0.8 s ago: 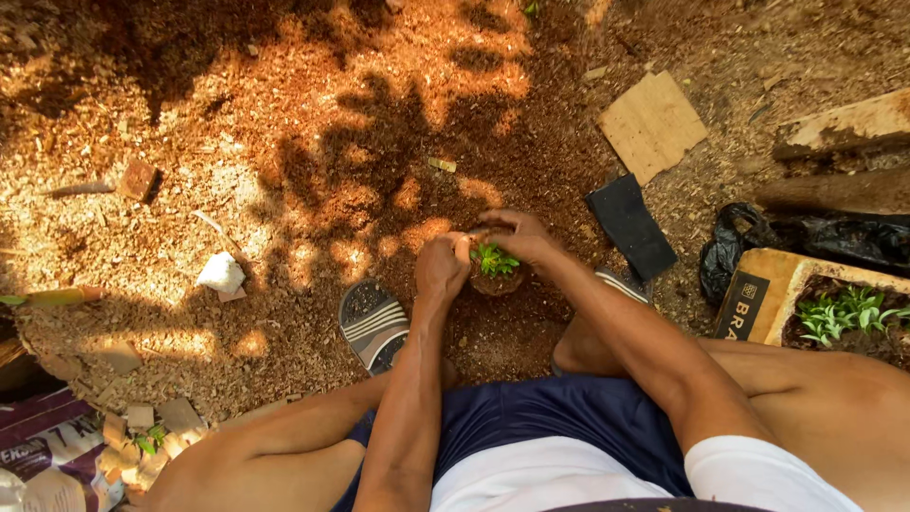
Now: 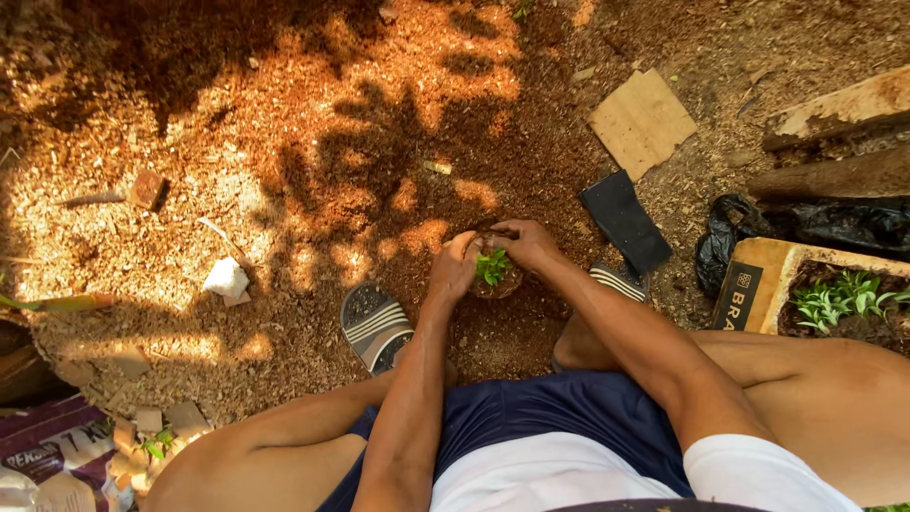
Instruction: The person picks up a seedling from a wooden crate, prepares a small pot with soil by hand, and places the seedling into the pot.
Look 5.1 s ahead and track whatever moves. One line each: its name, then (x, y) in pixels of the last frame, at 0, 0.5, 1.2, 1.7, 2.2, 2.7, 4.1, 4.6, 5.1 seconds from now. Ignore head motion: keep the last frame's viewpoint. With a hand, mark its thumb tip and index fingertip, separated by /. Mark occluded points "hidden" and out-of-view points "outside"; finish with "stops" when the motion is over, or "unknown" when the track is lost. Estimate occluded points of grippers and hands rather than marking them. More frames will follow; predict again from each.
left hand: (479, 239)/(473, 233) (478, 247)/(469, 235) (483, 245)/(474, 233) (483, 244)/(476, 232) (477, 240)/(472, 231) (460, 230)/(473, 224) (482, 243)/(474, 233) (474, 248)/(479, 231) (430, 248)/(411, 231)
right hand: (490, 244)/(492, 230) (490, 243)/(490, 223) (495, 244)/(494, 219) (497, 243)/(494, 221) (509, 233)/(499, 225) (530, 224)/(507, 226) (505, 246)/(505, 235) (506, 215)/(479, 202) (524, 202)/(506, 194)

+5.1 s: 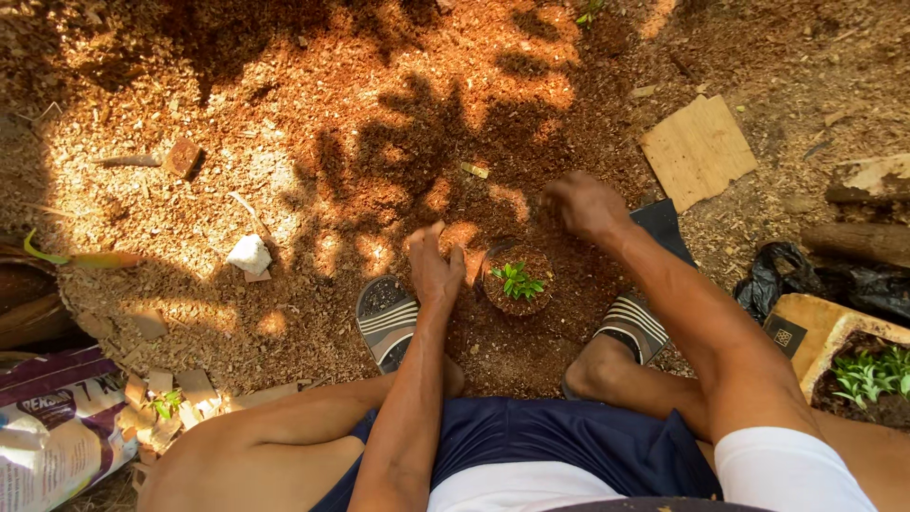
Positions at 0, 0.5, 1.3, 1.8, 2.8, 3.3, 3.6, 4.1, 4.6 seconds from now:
small soil-filled pot with green seedling: (518, 280) (518, 280) (518, 280) (518, 280) (518, 280) (518, 280) (518, 280) (524, 287) (513, 260)
left hand: (460, 245)/(443, 225) (466, 253)/(466, 236) (489, 268)/(488, 247) (501, 270)/(500, 263) (496, 239)/(491, 223) (512, 288)/(503, 243) (517, 300)/(517, 245) (506, 272)/(496, 241) (483, 244)/(482, 251)
right hand: (565, 211)/(547, 201) (565, 223)/(546, 215) (534, 248)/(508, 234) (550, 257)/(543, 258) (554, 256)/(542, 231) (545, 238)/(533, 239) (546, 255)/(533, 242) (542, 257)/(538, 246) (543, 221)/(535, 238)

